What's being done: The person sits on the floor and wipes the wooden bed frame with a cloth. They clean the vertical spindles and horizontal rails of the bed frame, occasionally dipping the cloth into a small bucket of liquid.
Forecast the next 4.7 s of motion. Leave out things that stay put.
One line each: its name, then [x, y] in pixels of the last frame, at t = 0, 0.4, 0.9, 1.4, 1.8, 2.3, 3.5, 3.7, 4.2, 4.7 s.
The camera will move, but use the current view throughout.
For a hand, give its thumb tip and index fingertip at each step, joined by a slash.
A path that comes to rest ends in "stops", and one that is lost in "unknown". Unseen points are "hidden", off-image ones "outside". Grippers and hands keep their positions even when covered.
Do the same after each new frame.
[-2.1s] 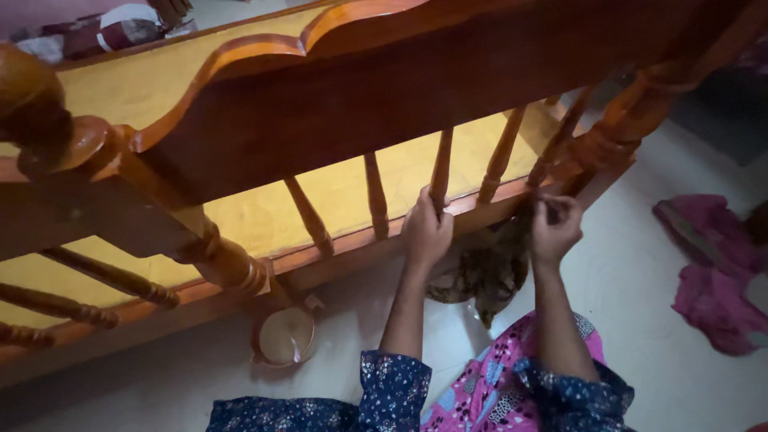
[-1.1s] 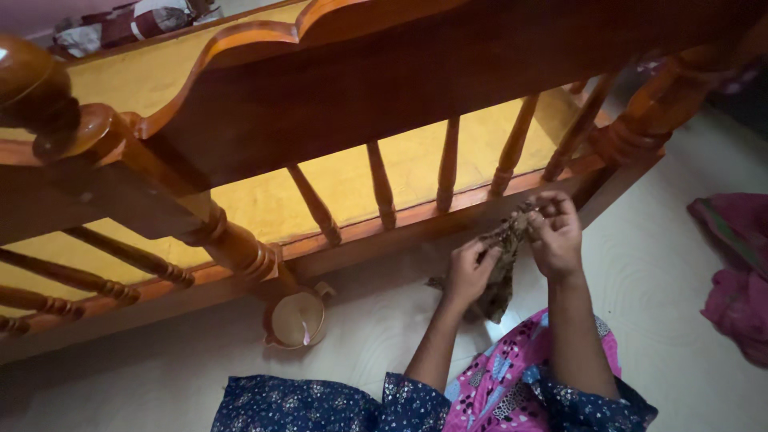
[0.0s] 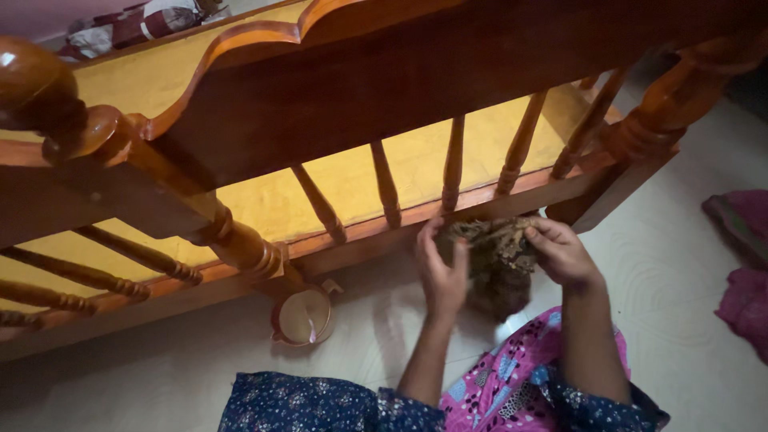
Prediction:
brown patterned cloth: [497, 262] [491, 267] [495, 276] [581, 254] [581, 246] [604, 233] [592, 239] [594, 241] [596, 220] [587, 232]
left hand: [463, 240]/[436, 221] [466, 243]/[464, 240] [494, 223]/[493, 218] [475, 161]/[464, 164] [477, 167]/[464, 177] [475, 166]/[462, 174] stops
right hand: [530, 229]/[514, 229] [538, 214]/[542, 206] [507, 237]/[515, 213] [695, 171]/[753, 172] [624, 110]/[690, 108] [633, 123]/[656, 108] [662, 153]/[661, 136] [658, 156]/[655, 141] [613, 122]/[620, 97] [617, 126]/[628, 112]

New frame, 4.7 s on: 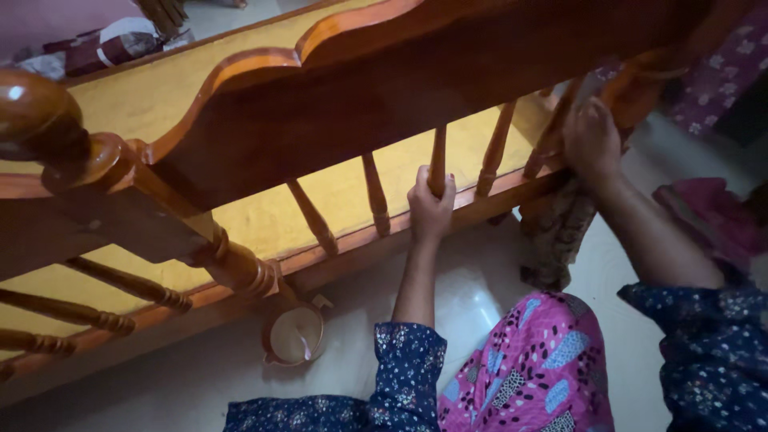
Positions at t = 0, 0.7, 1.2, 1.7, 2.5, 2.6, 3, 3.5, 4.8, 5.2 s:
brown patterned cloth: [558, 228] [582, 234] [571, 217] [576, 223] [563, 259] [526, 254] [536, 246] [519, 247] [567, 260] [536, 252]
right hand: [575, 129]/[583, 116] [655, 168]/[659, 139] [671, 109]/[635, 101] [632, 110]/[614, 107] [564, 195]/[573, 183] [561, 199]/[564, 191] [581, 185]/[613, 172] [574, 194]/[580, 186] [545, 200]/[557, 180] [567, 216]/[569, 212]

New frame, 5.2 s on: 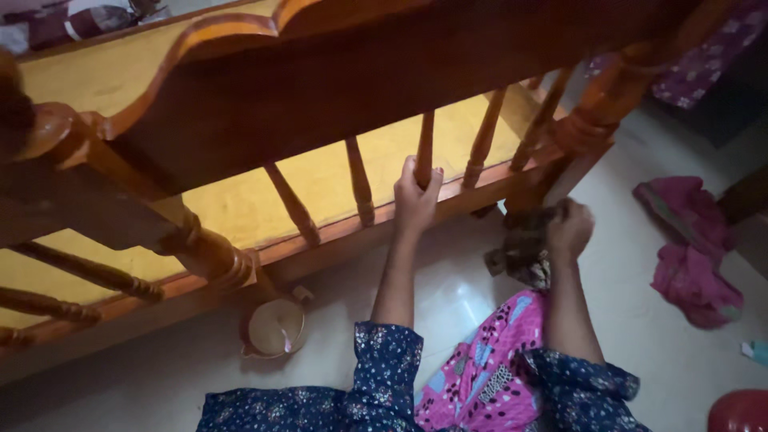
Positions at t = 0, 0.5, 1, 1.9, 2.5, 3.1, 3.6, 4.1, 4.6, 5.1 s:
brown patterned cloth: [524, 246] [550, 255] [552, 254] [554, 244] [557, 233] [551, 253] [543, 246] [541, 255] [553, 254] [558, 258]
right hand: [556, 210]/[558, 206] [509, 215]/[512, 208] [510, 212]/[511, 206] [495, 221]/[493, 216] [603, 210]/[619, 195] [535, 201]/[539, 198] [607, 202]/[600, 201] [607, 224]/[600, 219] [562, 205]/[544, 190] [538, 200]/[524, 190]

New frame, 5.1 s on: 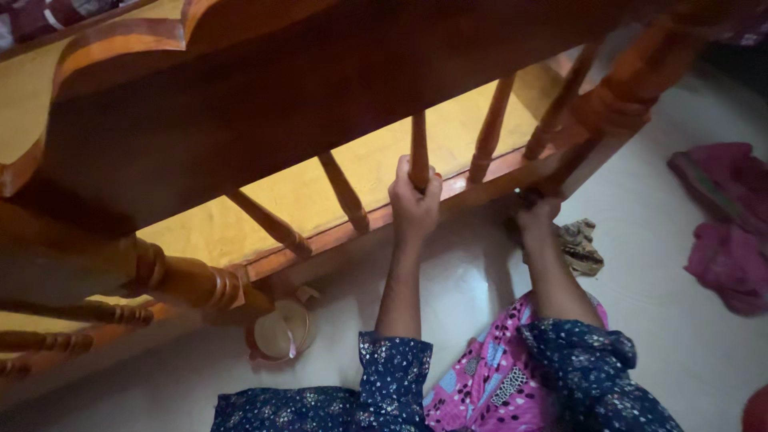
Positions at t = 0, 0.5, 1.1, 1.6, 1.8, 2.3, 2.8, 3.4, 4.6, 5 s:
brown patterned cloth: [576, 246] [559, 240] [587, 200] [600, 209] [597, 201] [606, 200] [610, 180] [623, 185] [561, 171] [598, 204]
right hand: [556, 183]/[540, 171] [629, 191]/[642, 179] [669, 60]/[716, 34] [708, 64]/[719, 51] [716, 42]/[731, 40] [715, 64]/[721, 37] [757, 13]/outside [738, 38]/[737, 35] [604, 51]/[609, 39] [704, 58]/[718, 45]

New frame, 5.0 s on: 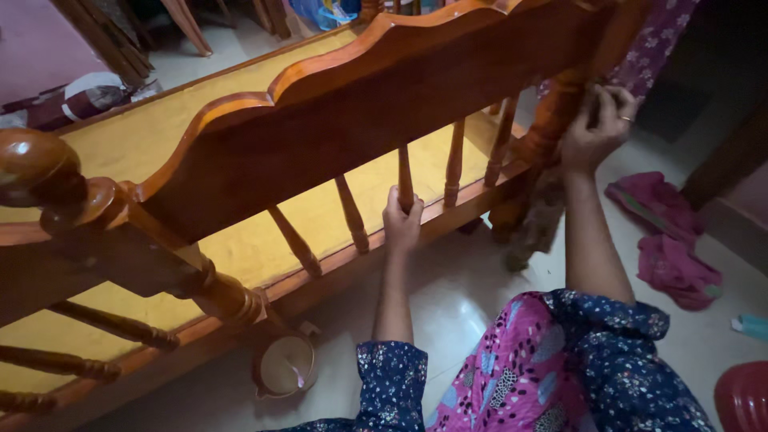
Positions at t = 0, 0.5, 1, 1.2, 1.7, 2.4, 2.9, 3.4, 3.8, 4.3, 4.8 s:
brown patterned cloth: [544, 210] [551, 214] [554, 209] [555, 199] [568, 147] [558, 167] [456, 192] [497, 213] [460, 165] [463, 193] [506, 218]
right hand: [588, 98]/[594, 89] [571, 104]/[575, 93] [632, 32]/[670, 1] [592, 65]/[635, 27] [577, 30]/outside [587, 92]/[602, 67] [471, 138]/[462, 103] [552, 81]/[567, 44] [345, 163]/[344, 121] [463, 106]/[488, 53] [541, 122]/[558, 95]

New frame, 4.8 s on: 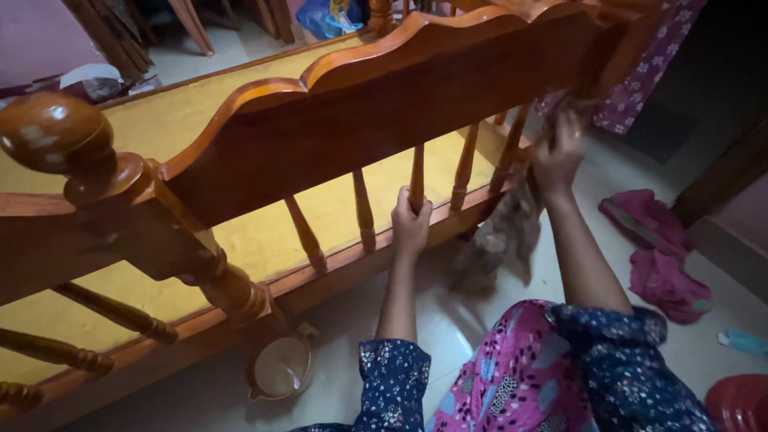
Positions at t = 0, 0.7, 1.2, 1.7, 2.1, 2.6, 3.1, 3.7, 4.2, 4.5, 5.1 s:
brown patterned cloth: [510, 222] [646, 78] [580, 131] [581, 141] [622, 121] [602, 125] [587, 146] [578, 138] [586, 117] [590, 117] [565, 133]
right hand: [547, 131]/[565, 105] [580, 27]/outside [616, 14]/[624, 3] outside outside outside outside [568, 52]/outside [578, 47]/outside [577, 48]/outside [619, 8]/[611, 2]

